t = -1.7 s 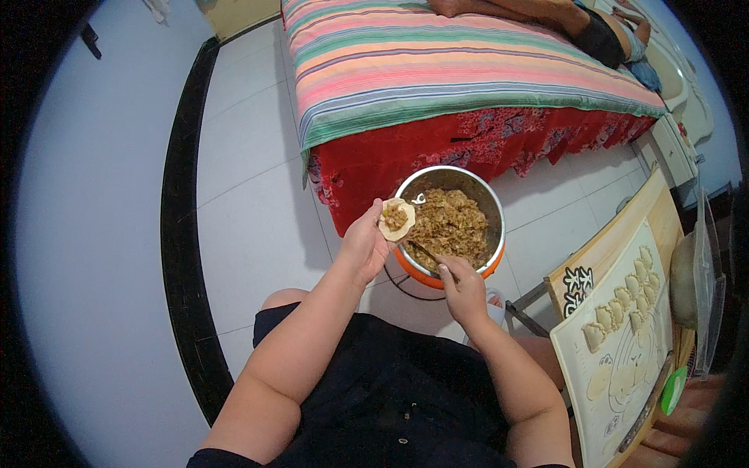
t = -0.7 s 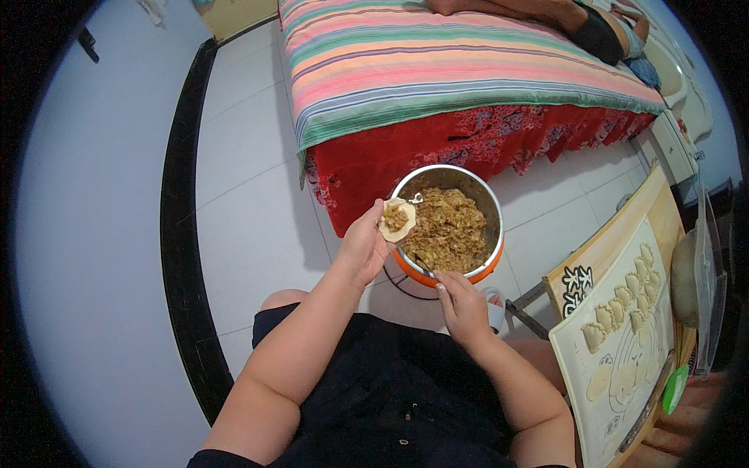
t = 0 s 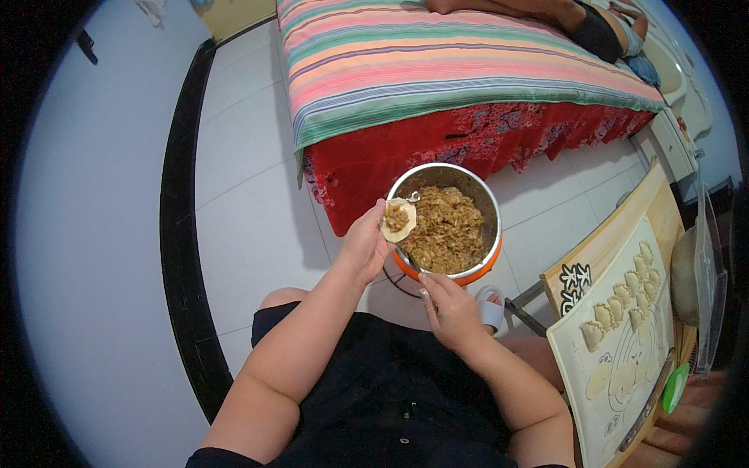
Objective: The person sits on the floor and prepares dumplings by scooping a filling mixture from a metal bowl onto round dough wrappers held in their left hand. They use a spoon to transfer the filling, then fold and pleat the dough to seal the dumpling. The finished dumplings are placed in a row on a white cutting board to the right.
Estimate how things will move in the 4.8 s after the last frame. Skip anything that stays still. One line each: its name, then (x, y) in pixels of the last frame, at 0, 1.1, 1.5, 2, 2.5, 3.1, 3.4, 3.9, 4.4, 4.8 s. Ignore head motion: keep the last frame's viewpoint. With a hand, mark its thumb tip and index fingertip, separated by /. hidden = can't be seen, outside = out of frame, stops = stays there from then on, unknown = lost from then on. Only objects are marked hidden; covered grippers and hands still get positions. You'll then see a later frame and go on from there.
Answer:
dumpling wrapper with filling: (398, 219) (396, 218) (396, 218) (392, 218) (391, 218) (389, 217) (383, 216) (381, 217) (399, 222) (382, 213)
flat metal filling spoon: (412, 263) (441, 260) (440, 260) (449, 244) (434, 252) (429, 244) (423, 236) (448, 226) (430, 238) (440, 237)
left hand: (377, 200)/(401, 203) (375, 199)/(399, 202) (375, 199)/(398, 202) (374, 199)/(395, 202) (372, 199)/(393, 201) (370, 197)/(391, 200) (365, 198)/(386, 198) (365, 199)/(385, 200) (379, 201)/(404, 205) (361, 197)/(383, 196)
right hand: (425, 295)/(424, 278) (478, 257)/(464, 258) (476, 258)/(463, 259) (488, 249)/(472, 249) (452, 259)/(445, 255) (457, 245)/(444, 244) (448, 240)/(437, 240) (489, 237)/(473, 235) (456, 279)/(450, 259) (467, 247)/(457, 243)

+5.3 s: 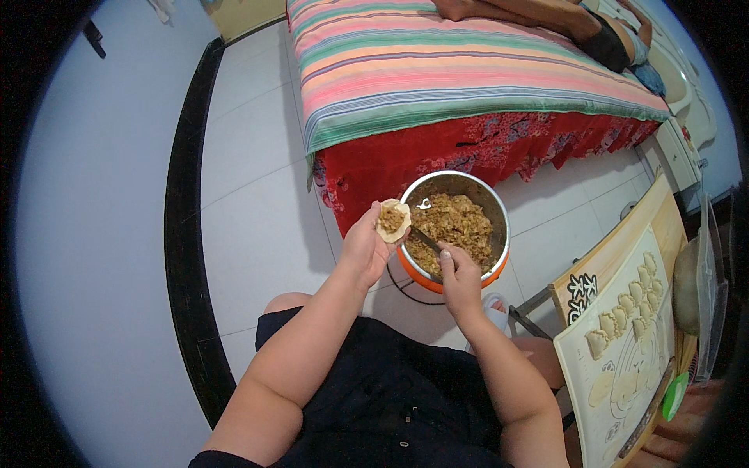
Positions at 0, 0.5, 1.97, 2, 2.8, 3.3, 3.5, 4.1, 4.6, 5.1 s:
dumpling wrapper with filling: (393, 220) hidden (429, 245) (431, 246) (451, 257) stops
flat metal filling spoon: (429, 242) (445, 257) (464, 243) (472, 244) stops
right hand: (445, 253)/(441, 247) (480, 259)/(466, 257) (464, 281)/(458, 260) (461, 282)/(453, 261) (468, 262)/(474, 254) (464, 264)/(467, 257) (489, 253)/(486, 242) (468, 264)/(466, 257) (467, 269)/(470, 257) (474, 267)/(475, 254)

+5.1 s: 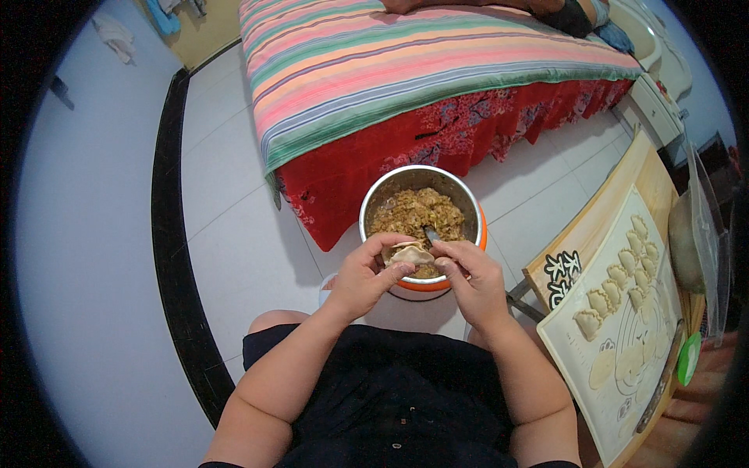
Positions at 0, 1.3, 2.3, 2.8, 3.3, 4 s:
dumpling wrapper with filling: (408, 254) (422, 272) (415, 262) (422, 259) (422, 260) (426, 265)
left hand: (411, 266)/(409, 240) (420, 287)/(419, 259) (422, 282)/(421, 242) (416, 263)/(421, 249) (420, 264)/(428, 253) (421, 263)/(431, 255)

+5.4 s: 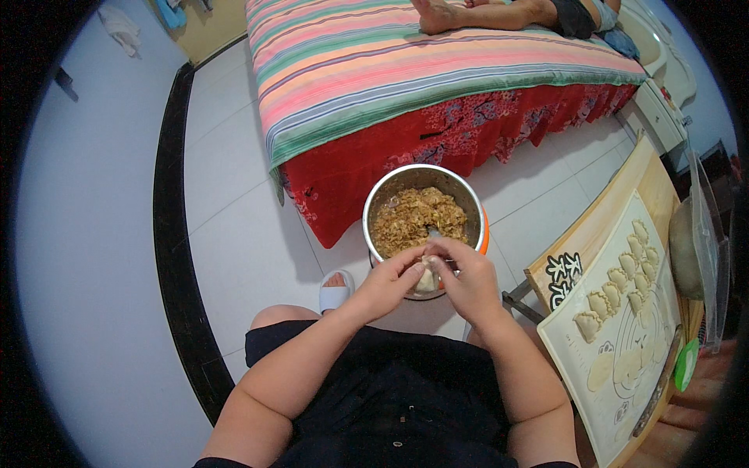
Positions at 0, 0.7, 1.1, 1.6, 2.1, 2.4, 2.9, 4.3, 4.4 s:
dumpling wrapper with filling: (426, 276) (424, 277) (426, 276) (425, 272) (424, 266) (424, 261) (419, 263) (440, 312) (467, 328)
left hand: (424, 265)/(433, 251) (424, 265)/(433, 250) (424, 265)/(431, 247) (427, 268)/(433, 246) (428, 269)/(432, 244) (426, 264)/(431, 243) (428, 266)/(432, 247) (433, 263)/(458, 264) (450, 285)/(469, 276)
right hand: (435, 261)/(434, 244) (435, 265)/(434, 238) (438, 265)/(437, 239) (442, 264)/(439, 238) (440, 261)/(441, 235) (441, 262)/(445, 234) (439, 262)/(444, 232) (444, 319)/(444, 292) (460, 332)/(465, 305)

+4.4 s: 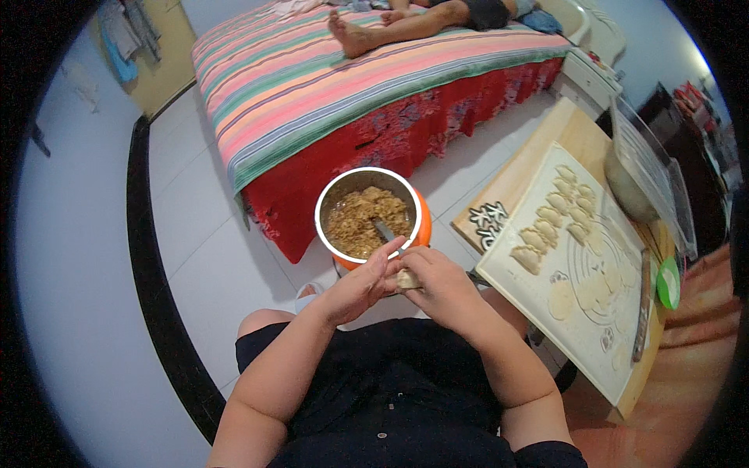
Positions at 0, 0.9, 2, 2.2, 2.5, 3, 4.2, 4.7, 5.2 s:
dumpling wrapper with filling: (407, 278) (570, 247) stops
flat metal filling spoon: (386, 233) (386, 233) (386, 233) hidden hidden hidden (393, 235) (396, 231) (382, 248)
round dough wrapper: (562, 301) (562, 301) (425, 254) (373, 240) (360, 230) (366, 221) (331, 222) (319, 223) (321, 224)
left hand: (384, 247)/(406, 243) (412, 270)/(421, 251) (397, 253)/(425, 252) (367, 240)/(381, 232) (354, 228)/(368, 225) (349, 216)/(367, 213) (320, 212)/(332, 210) (309, 212)/(321, 210) (309, 213)/(322, 210)
right hand: (407, 288)/(403, 263) (582, 261)/(587, 244) (445, 249)/(439, 239) (393, 235)/(388, 232) (377, 218)/(370, 228) (383, 208)/(373, 216) (414, 261)/(392, 246) (405, 242)/(401, 233) (389, 251)/(386, 246)

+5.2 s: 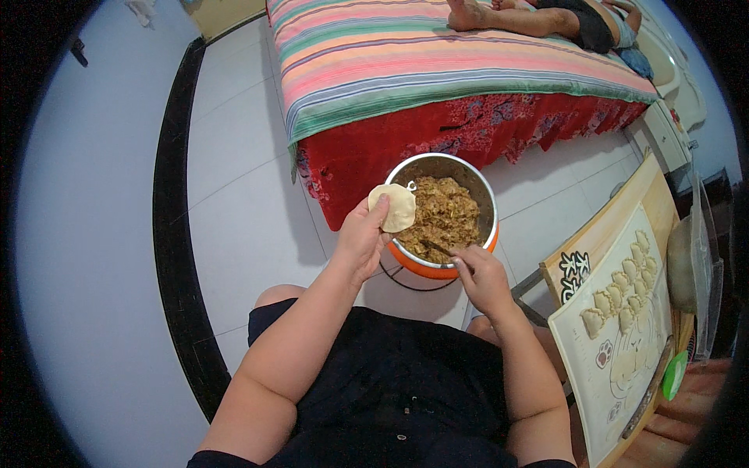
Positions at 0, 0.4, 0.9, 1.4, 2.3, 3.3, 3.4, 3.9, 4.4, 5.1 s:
flat metal filling spoon: (441, 248) (456, 247) (432, 255) (422, 260) (457, 245) (447, 231) (443, 235) (427, 245) (417, 252) (424, 223)
left hand: (383, 193)/(397, 191) (381, 193)/(396, 191) (382, 193)/(397, 193) (383, 194)/(398, 194) (375, 196)/(386, 192) (380, 198)/(405, 199) (379, 196)/(403, 198) (367, 193)/(387, 194) stops
right hand: (458, 262)/(455, 254) (468, 257)/(468, 250) (447, 268)/(445, 259) (433, 279)/(432, 263) (488, 241)/(472, 243) (462, 276)/(460, 259) (472, 266)/(467, 250) (447, 256)/(445, 249) (440, 264)/(437, 256) (439, 242)/(437, 231)

